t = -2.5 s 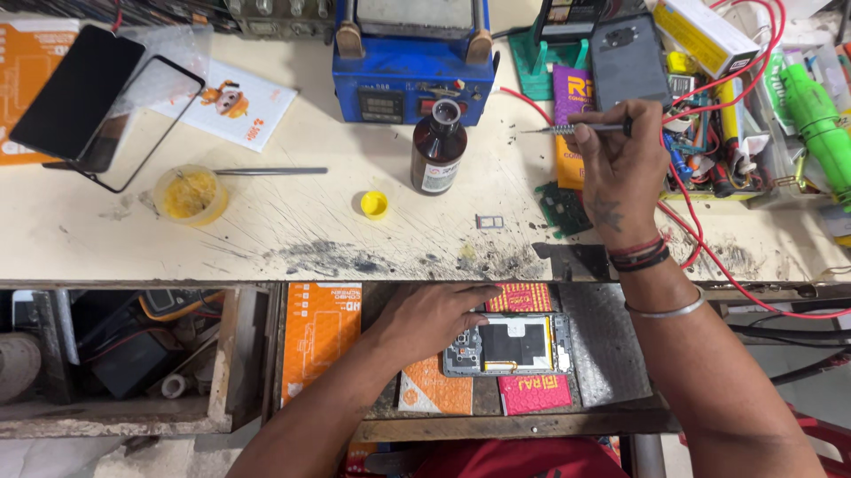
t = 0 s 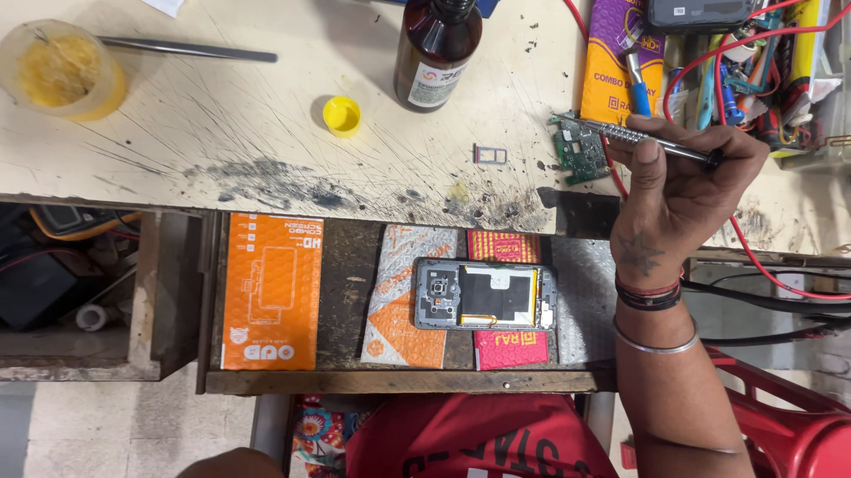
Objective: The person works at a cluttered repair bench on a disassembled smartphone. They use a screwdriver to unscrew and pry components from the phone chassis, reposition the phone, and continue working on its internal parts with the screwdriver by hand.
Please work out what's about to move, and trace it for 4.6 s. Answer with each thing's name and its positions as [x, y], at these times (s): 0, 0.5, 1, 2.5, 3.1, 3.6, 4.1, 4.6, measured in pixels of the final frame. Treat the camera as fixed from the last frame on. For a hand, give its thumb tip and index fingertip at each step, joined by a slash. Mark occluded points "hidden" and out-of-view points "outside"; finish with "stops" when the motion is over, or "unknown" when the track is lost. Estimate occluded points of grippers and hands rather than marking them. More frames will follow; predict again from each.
metal precision screwdriver: [638, 138] [636, 142] [643, 149] [517, 254] [518, 261] [513, 274] [505, 285] [487, 293]
right hand: [649, 141]/[693, 145] [645, 144]/[691, 145] [651, 148]/[698, 152] [514, 252]/[552, 231] [514, 263]/[554, 239] [517, 275]/[555, 256] [496, 286]/[522, 270] [475, 301]/[493, 277]

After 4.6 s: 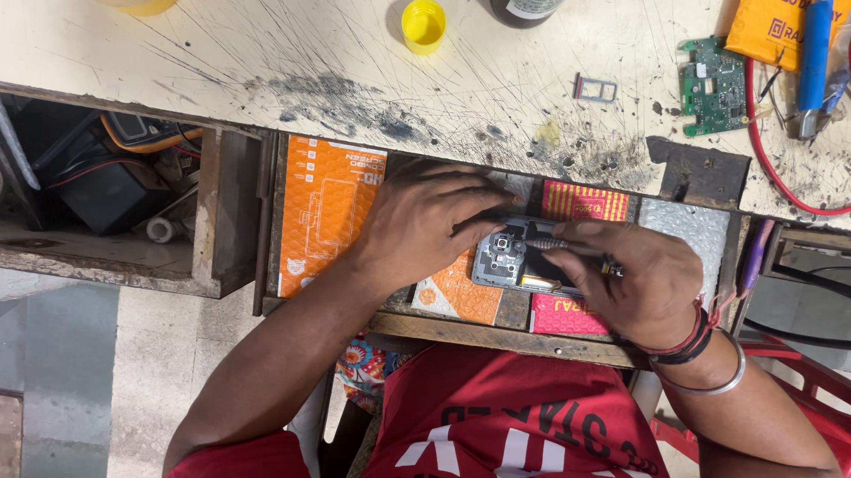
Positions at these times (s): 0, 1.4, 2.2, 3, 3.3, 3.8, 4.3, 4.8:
metal precision screwdriver: [564, 246] [542, 248] [547, 253] outside outside outside [612, 230] [588, 227]
disassembled smartphone chassis: [548, 259] [556, 267] [576, 288] [569, 271] [565, 278] [560, 280] [567, 281] [561, 268]
left hand: [501, 228]/[508, 198] [499, 226]/[509, 203] [500, 233]/[512, 213] [497, 222]/[500, 201] [495, 227]/[501, 205] [495, 228]/[501, 207] [515, 255]/[517, 207] [506, 221]/[505, 207]
right hand: [546, 253]/[576, 228] [532, 268]/[535, 235] [545, 270]/[558, 236] outside outside outside [611, 243]/[679, 232] [585, 237]/[638, 224]

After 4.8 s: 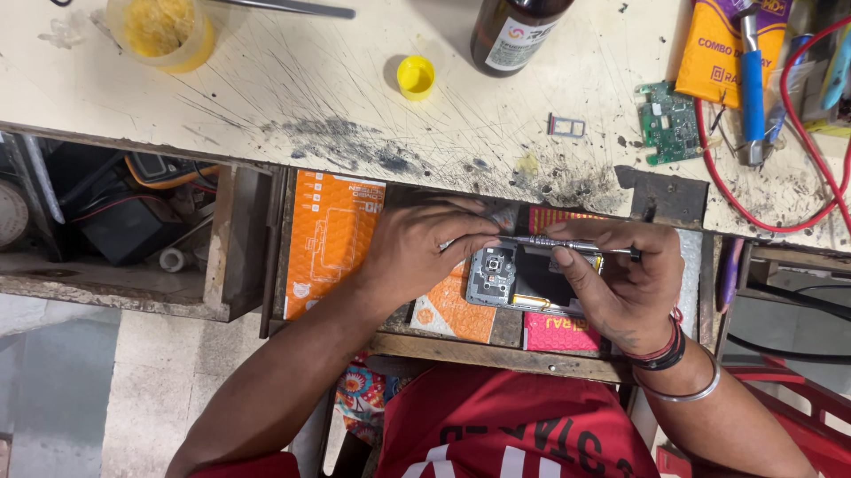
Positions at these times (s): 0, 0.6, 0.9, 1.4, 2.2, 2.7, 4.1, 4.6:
metal precision screwdriver: [566, 244] [558, 244] [583, 249] [526, 266] [499, 268] hidden [539, 264] outside
left hand: [493, 241]/[493, 229] [493, 248]/[493, 222] [489, 243]/[497, 209] [488, 243]/[496, 213] [490, 238]/[498, 210] [484, 235]/[501, 211] [493, 246]/[498, 224] [496, 247]/[497, 219]
right hand: [565, 253]/[609, 240] [558, 253]/[602, 239] [573, 256]/[638, 233] [519, 279]/[553, 246] [503, 288]/[486, 277] [507, 281]/[497, 264] [541, 277]/[549, 247] outside

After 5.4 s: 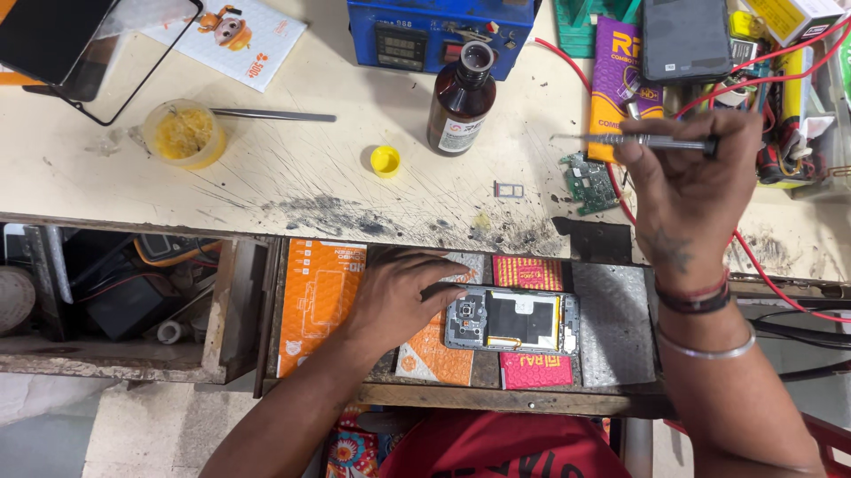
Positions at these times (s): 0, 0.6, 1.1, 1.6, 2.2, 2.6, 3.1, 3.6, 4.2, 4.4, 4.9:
metal precision screwdriver: [636, 139] [532, 273] [521, 269] [519, 268] [515, 270] [513, 271] [519, 270] stops
disassembled smartphone chassis: [511, 319] [508, 315] [503, 308] stops
left hand: [463, 294]/[464, 270] [470, 302]/[461, 263] [461, 282]/[458, 267] [461, 276]/[458, 267] [459, 279]/[457, 267] [458, 280]/[455, 267] [460, 280]/[458, 267] [458, 275]/[457, 264] stops
right hand: [626, 141]/[689, 131] [539, 283]/[573, 263] [520, 278]/[550, 260] [519, 278]/[548, 258] [515, 280]/[543, 261] [513, 280]/[541, 260] [518, 278]/[547, 258] [516, 272]/[548, 254] [514, 269]/[544, 251] [513, 268]/[543, 250] [519, 273]/[547, 250]

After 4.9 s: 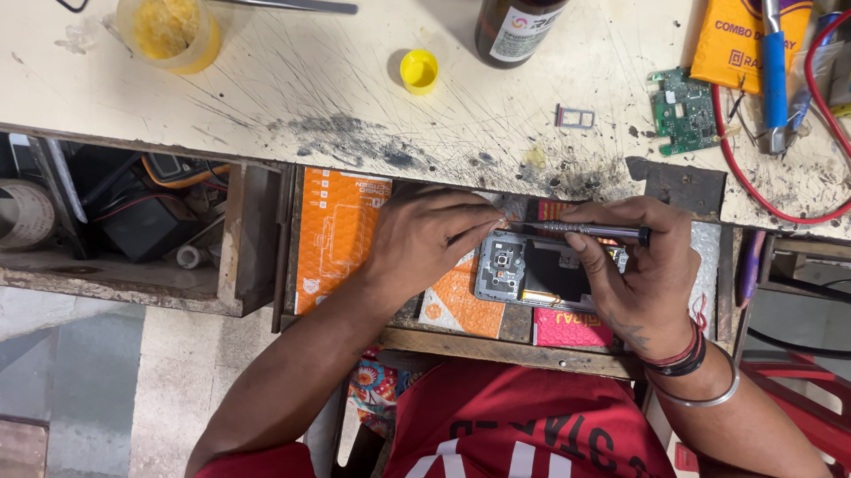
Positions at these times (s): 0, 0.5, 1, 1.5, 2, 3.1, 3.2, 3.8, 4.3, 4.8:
metal precision screwdriver: [580, 228] [568, 250] [533, 272] [506, 285] [487, 332] hidden hidden hidden hidden [590, 264]
disassembled smartphone chassis: [549, 271] [540, 272] [534, 272] [534, 270] [539, 271] [574, 289] [576, 294] [577, 289] [575, 289] [569, 292]
left hand: [491, 226]/[496, 212] [488, 230]/[491, 219] [487, 236]/[491, 223] [488, 235]/[489, 223] [488, 234]/[488, 224] [506, 245]/[510, 233] [505, 247]/[510, 236] [510, 247]/[509, 235] [512, 247]/[512, 242] [516, 260]/[516, 246]
right hand: [574, 233]/[619, 210] [558, 260]/[608, 225] [520, 285]/[559, 242] [500, 303]/[522, 268] [478, 345]/[464, 344] [528, 343]/[488, 343] [517, 343]/[482, 330] [525, 347]/[487, 343] [513, 339]/[487, 327] [561, 279]/[598, 248]

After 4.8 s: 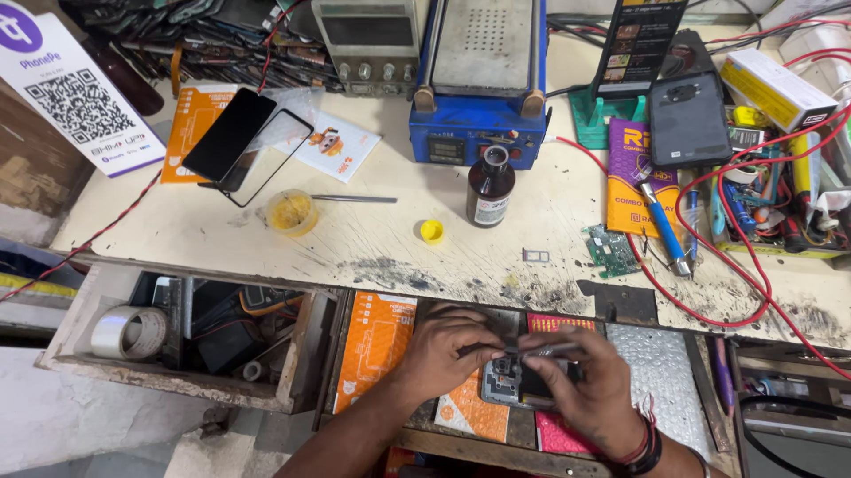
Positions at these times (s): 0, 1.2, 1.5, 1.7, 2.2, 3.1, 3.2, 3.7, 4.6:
metal precision screwdriver: [545, 351] [538, 342] [541, 334] [547, 336] [545, 346] [539, 350] [541, 352] [542, 357] [527, 378]
disassembled smartphone chassis: [543, 381] [533, 370] [535, 359] [542, 360] [545, 369] [535, 369] [536, 371] [536, 376] [516, 392]
left hand: [500, 356]/[498, 345] [505, 352]/[501, 338] [512, 340]/[511, 326] [516, 340]/[516, 325] [518, 345]/[519, 337] [512, 348]/[513, 342] [515, 351]/[516, 346] [514, 358]/[515, 352] [498, 379]/[503, 375]
right hand: [529, 365]/[546, 337] [535, 354]/[559, 322] [536, 337]/[544, 311] [544, 338]/[547, 313] [542, 349]/[550, 326] [537, 353]/[541, 326] [539, 353]/[543, 327] [539, 360]/[551, 333] [514, 378]/[532, 350]

